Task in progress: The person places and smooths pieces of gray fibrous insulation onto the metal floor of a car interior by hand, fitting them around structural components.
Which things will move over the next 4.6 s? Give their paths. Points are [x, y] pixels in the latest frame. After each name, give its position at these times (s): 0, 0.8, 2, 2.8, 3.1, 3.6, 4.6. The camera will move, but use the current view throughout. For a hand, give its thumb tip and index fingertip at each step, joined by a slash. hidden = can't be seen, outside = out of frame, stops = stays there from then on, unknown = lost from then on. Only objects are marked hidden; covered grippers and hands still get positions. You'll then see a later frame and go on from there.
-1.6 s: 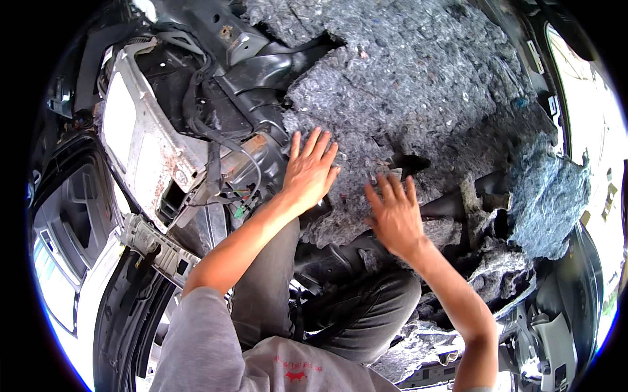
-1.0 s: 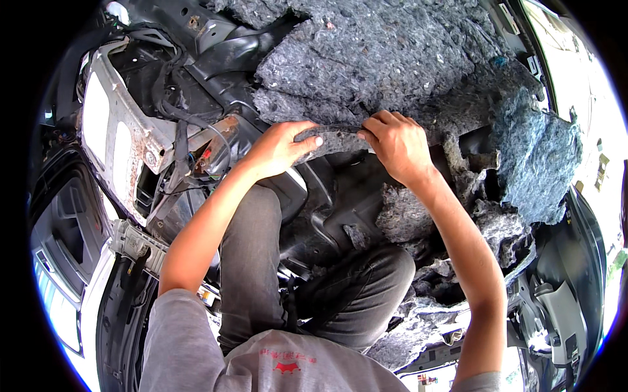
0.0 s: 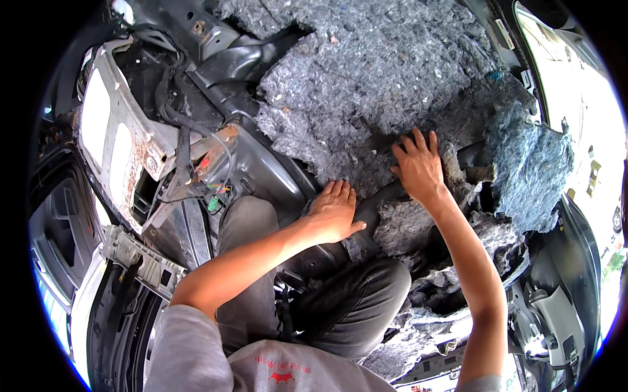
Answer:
large gray insulation mat with cutouts and a red speck: [368, 73] [376, 69] [371, 40] [371, 40] [371, 40] [371, 40] [349, 8]
left hand: [363, 223]/[352, 188] [312, 105]/[303, 71] [333, 66]/[310, 44] [331, 96]/[315, 63] [330, 82]/[313, 50] outside outside
right hand: [398, 168]/[399, 145] [368, 190]/[365, 174] [381, 128]/[384, 91] [376, 118]/[373, 78] [430, 103]/[453, 79] [427, 104]/[451, 78] outside

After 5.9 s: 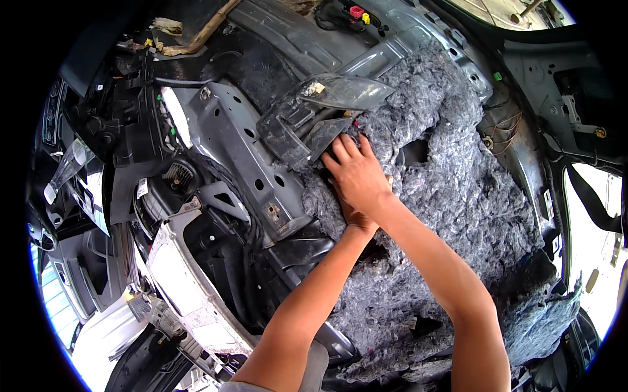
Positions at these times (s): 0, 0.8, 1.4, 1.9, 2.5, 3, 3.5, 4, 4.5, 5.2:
large gray insulation mat with cutouts and a red speck: [432, 225] [438, 226] [445, 231] [426, 228] [417, 228] [423, 228] [442, 221] [427, 232] stops
left hand: [384, 180]/[359, 161] [381, 176]/[356, 149] [385, 177]/[362, 150] [373, 183]/[348, 156] [352, 172]/[317, 163] [355, 172]/[321, 165] [358, 171]/[325, 168] [350, 169]/[319, 162] [352, 165]/[317, 158] [353, 160]/[317, 152]
right hand: [337, 182]/[328, 156] [399, 107]/[411, 76] [407, 110]/[418, 88] [404, 120]/[415, 92] [409, 119]/[414, 92] [319, 199]/[309, 172] [305, 190]/[303, 178] [385, 156]/[392, 123] [358, 287]/[361, 258] [353, 301]/[343, 283]

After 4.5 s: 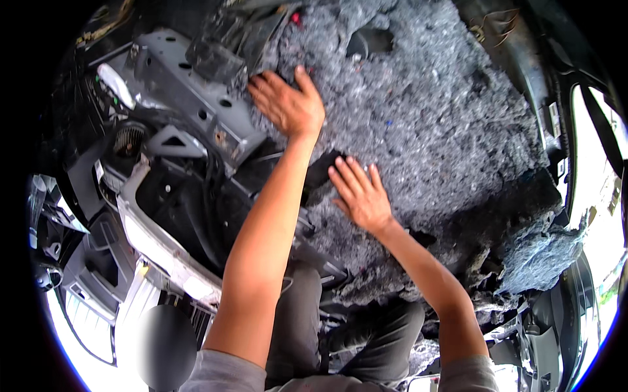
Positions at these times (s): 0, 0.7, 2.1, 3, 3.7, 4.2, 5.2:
left hand: [300, 68]/[262, 71] [300, 63]/[260, 65] [376, 170]/[362, 143] [348, 97]/[317, 72] [345, 86]/[313, 61] [339, 230]/[325, 209] [356, 275]/[358, 252]
right hand: [335, 202]/[332, 169] [335, 218]/[320, 199] [382, 229]/[395, 205] [386, 186]/[402, 152] [416, 186]/[439, 161] [417, 317]/[431, 308] [435, 318]/[461, 317]

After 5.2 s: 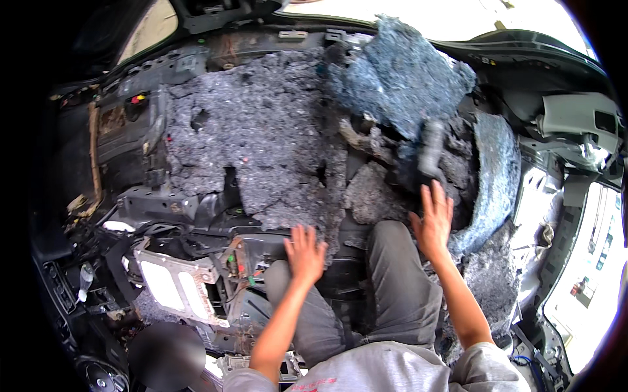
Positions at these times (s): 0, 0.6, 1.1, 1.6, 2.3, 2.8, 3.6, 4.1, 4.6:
long ragged gray insulation mat: [488, 279] [488, 279] [488, 279] [488, 279] [498, 308] [555, 354] hidden [608, 116] [606, 182]
small crumpled gray insulation piece: [442, 157] [431, 169] stops
left hand: [320, 243]/[303, 224] [299, 276]/[287, 259] [277, 283]/[270, 264] [274, 283]/[264, 268] [290, 275]/[283, 265] [309, 274]/[305, 264] [517, 285]/[509, 232] [531, 235]/[520, 172] [432, 353]/[432, 308]
right hand: [413, 214]/[426, 187] [403, 219]/[420, 199] [387, 206]/[404, 189] [440, 267]/[464, 262] [523, 312]/[526, 306] unknown

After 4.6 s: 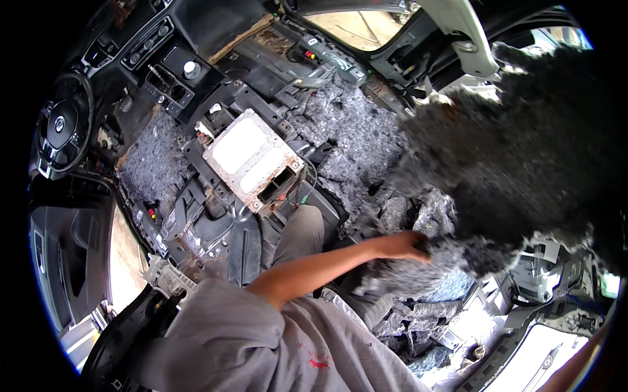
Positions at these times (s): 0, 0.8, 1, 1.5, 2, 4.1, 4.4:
long ragged gray insulation mat: [510, 176] [404, 212] [379, 225] [339, 230] [329, 293] [295, 246] [293, 247]
left hand: [432, 262]/[431, 248] [290, 257]/[283, 241] [275, 272]/[267, 253] [231, 303]/[218, 275] [261, 343]/[253, 329] [280, 312]/[269, 307] [269, 314]/[263, 313]
right hand: [585, 285]/[588, 275] [512, 178]/[508, 167] [500, 168]/[493, 159] [474, 208]/[469, 199] [426, 283]/[426, 275] [373, 253]/[370, 245] [380, 238]/[377, 232]

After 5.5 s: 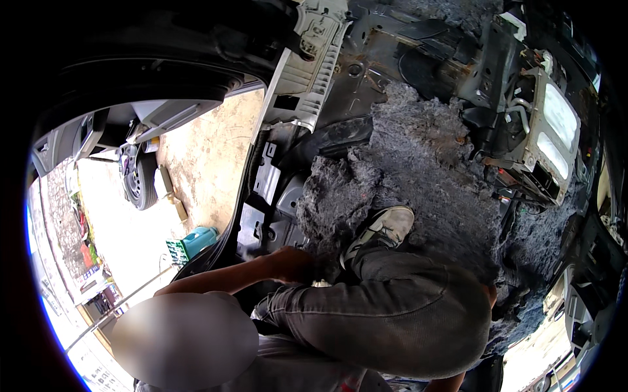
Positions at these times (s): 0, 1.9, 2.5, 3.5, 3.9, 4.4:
long ragged gray insulation mat: [417, 181] [423, 121] [439, 131] [551, 121] [407, 88] [399, 84]
left hand: [310, 278]/[304, 266] [366, 221]/[366, 212] [325, 186]/[313, 168] [387, 213]/[387, 180] [329, 156]/[325, 154] [339, 103]/[340, 82]
right hand: [482, 286]/[483, 279] [473, 190]/[480, 187] [520, 158]/[522, 151] unknown

